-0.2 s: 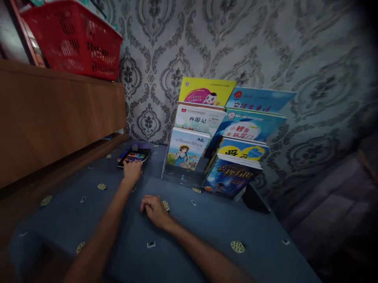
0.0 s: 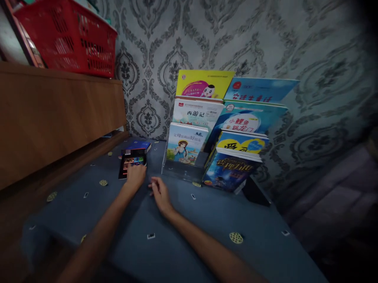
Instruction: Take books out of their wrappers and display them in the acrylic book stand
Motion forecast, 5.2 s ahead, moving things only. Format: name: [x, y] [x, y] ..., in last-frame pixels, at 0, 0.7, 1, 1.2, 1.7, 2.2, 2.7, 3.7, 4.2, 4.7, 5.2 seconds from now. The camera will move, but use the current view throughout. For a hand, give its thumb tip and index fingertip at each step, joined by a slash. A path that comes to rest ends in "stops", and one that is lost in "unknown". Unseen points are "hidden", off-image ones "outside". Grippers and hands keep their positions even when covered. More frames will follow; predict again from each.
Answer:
black book with colorful cover: [133, 163] [168, 204] [187, 220] [188, 220] [169, 229] [169, 227] [169, 227] [172, 227] [171, 218] [168, 216] [167, 216]
left hand: [145, 168]/[143, 171] [189, 208]/[188, 209] [169, 197]/[175, 192] [165, 195]/[172, 189] [164, 215]/[169, 206] [149, 221]/[155, 214] [154, 219]/[155, 207] [169, 198]/[174, 192] [170, 195]/[173, 190] [165, 203]/[169, 196] [165, 204]/[169, 197]
right hand: [151, 183]/[149, 179] [180, 202]/[176, 189] [192, 209]/[185, 201] [192, 208]/[191, 204] [186, 214]/[184, 216] [139, 215]/[135, 204] [172, 200]/[163, 193] [191, 270]/[180, 247] [184, 253]/[175, 238] outside/[135, 264] outside/[177, 253]

